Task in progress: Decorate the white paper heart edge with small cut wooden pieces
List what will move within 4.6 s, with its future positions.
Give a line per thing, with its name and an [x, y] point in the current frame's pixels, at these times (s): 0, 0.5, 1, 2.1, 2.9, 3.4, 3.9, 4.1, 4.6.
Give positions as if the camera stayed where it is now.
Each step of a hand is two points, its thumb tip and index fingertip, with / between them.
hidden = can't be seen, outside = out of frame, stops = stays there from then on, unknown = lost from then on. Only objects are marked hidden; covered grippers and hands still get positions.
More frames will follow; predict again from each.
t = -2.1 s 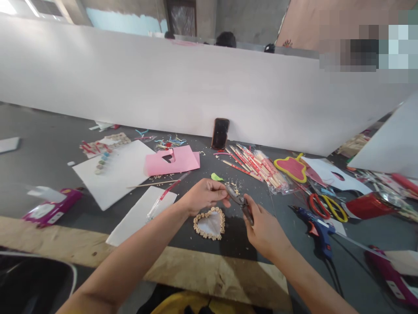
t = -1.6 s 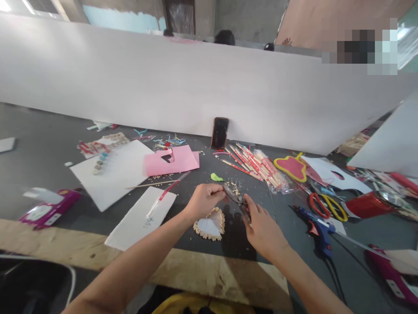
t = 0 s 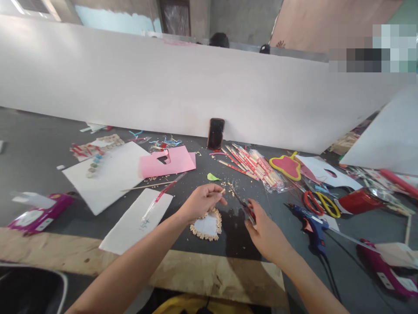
short thin wooden stick: [222, 191] [224, 192] [224, 198] [224, 196] [222, 197] [223, 194] [225, 201] [225, 200] [224, 197]
left hand: [226, 192]/[225, 196] [229, 192]/[227, 197] [230, 199]/[231, 204] [229, 198]/[231, 205] [227, 200]/[230, 207] [228, 197]/[230, 204] [233, 204]/[234, 211] [232, 202]/[232, 210] [230, 200]/[232, 208]
right hand: [250, 218]/[247, 201] [249, 226]/[243, 220] [254, 227]/[247, 217] [248, 219]/[244, 199] [244, 220]/[241, 203] [244, 217]/[241, 199] [246, 219]/[243, 198] stops

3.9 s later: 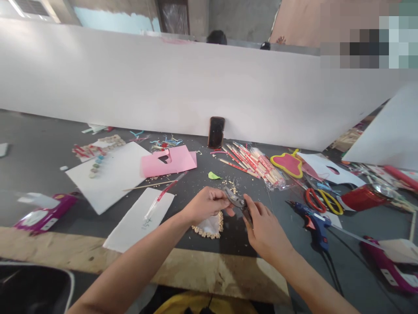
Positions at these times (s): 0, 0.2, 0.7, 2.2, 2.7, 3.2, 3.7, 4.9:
pruning shears with red and white handles: [244, 208] [242, 207] [243, 206] [259, 207] [251, 202] [251, 201] [270, 209] [245, 210]
short thin wooden stick: [226, 199] [225, 198] [224, 195] [210, 177] [228, 185] [240, 188] [230, 172] [225, 194]
left hand: [234, 201]/[234, 208] [233, 199]/[233, 207] [231, 197]/[232, 206] [214, 179]/[215, 185] [228, 188]/[231, 190] [240, 194]/[239, 195] [233, 175]/[233, 182] [229, 195]/[232, 200]
right hand: [247, 217]/[244, 196] [247, 217]/[243, 198] [247, 217]/[244, 197] [261, 214]/[259, 200] [263, 210]/[253, 195] [263, 208]/[253, 197] [273, 216]/[267, 203] [250, 220]/[244, 201]

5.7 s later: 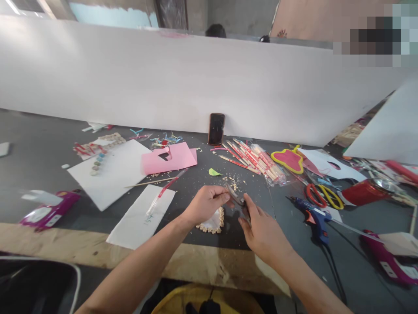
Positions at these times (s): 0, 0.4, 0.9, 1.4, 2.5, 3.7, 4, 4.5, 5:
pruning shears with red and white handles: [244, 208] [246, 206] [246, 208] [250, 202] [261, 199] [263, 204] [268, 202] [256, 213] [252, 213]
short thin wooden stick: [227, 194] [228, 194] [229, 199] [228, 191] [210, 169] [227, 189] [227, 193] [228, 192] [225, 196]
left hand: [230, 195]/[235, 203] [231, 195]/[235, 201] [232, 199]/[236, 210] [229, 193]/[232, 200] [209, 169]/[213, 170] [228, 190]/[231, 195] [229, 193]/[230, 200] [231, 193]/[233, 200] [229, 198]/[232, 206]
right hand: [244, 216]/[244, 195] [249, 214]/[246, 199] [248, 216]/[246, 195] [252, 212]/[250, 197] [234, 154]/[236, 150] [268, 213]/[268, 212] [267, 212]/[263, 209] [261, 235]/[250, 213] [263, 234]/[251, 219]

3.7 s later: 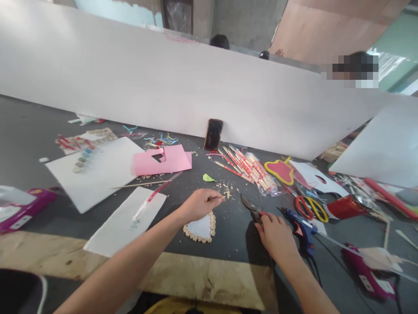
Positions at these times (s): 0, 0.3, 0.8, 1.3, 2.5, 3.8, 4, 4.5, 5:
pruning shears with red and white handles: [255, 214] [261, 213] [249, 224] [244, 224] [241, 232] [243, 227] [245, 227] [250, 221] [266, 208]
short thin wooden stick: [221, 197] [222, 202] [223, 200] [219, 205] [226, 217] [227, 212] [229, 215] [223, 210] [217, 198]
left hand: [222, 199]/[225, 203] [224, 202]/[224, 209] [226, 202]/[227, 209] [223, 207]/[226, 215] [230, 216]/[229, 227] [231, 214]/[233, 224] [233, 214]/[233, 228] [228, 209]/[227, 220] [218, 201]/[222, 204]
right hand: [259, 223]/[259, 223] [259, 222]/[255, 219] [253, 246]/[242, 223] [255, 245]/[243, 230] [244, 246]/[238, 229] [246, 240]/[242, 213] [246, 239]/[243, 213] [248, 228]/[249, 213] [264, 210]/[270, 203]

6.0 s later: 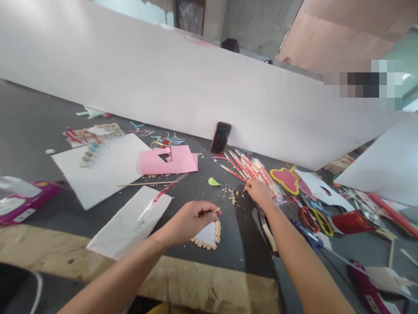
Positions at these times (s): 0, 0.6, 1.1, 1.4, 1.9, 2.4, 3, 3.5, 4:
pruning shears with red and white handles: [263, 222] [263, 222] [263, 222] [263, 222] [264, 223] [266, 223] [286, 229] [266, 237] [247, 231]
short thin wooden stick: [216, 210] [214, 209] [218, 213] [219, 215] [237, 230] [230, 220] [221, 207] [225, 206] [227, 206]
left hand: [217, 213]/[221, 217] [215, 212]/[218, 217] [219, 216]/[221, 220] [220, 217]/[223, 220] [237, 233]/[240, 236] [230, 223]/[232, 224] [225, 211]/[222, 215] [229, 208]/[226, 212] [230, 209]/[230, 214]

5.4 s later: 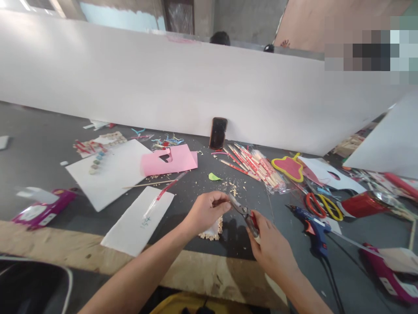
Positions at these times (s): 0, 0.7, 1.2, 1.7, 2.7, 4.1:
left hand: [231, 204]/[235, 208] [232, 206]/[234, 217] [230, 204]/[233, 209] [233, 205]/[237, 217] [233, 202]/[235, 214] [236, 203]/[235, 211]

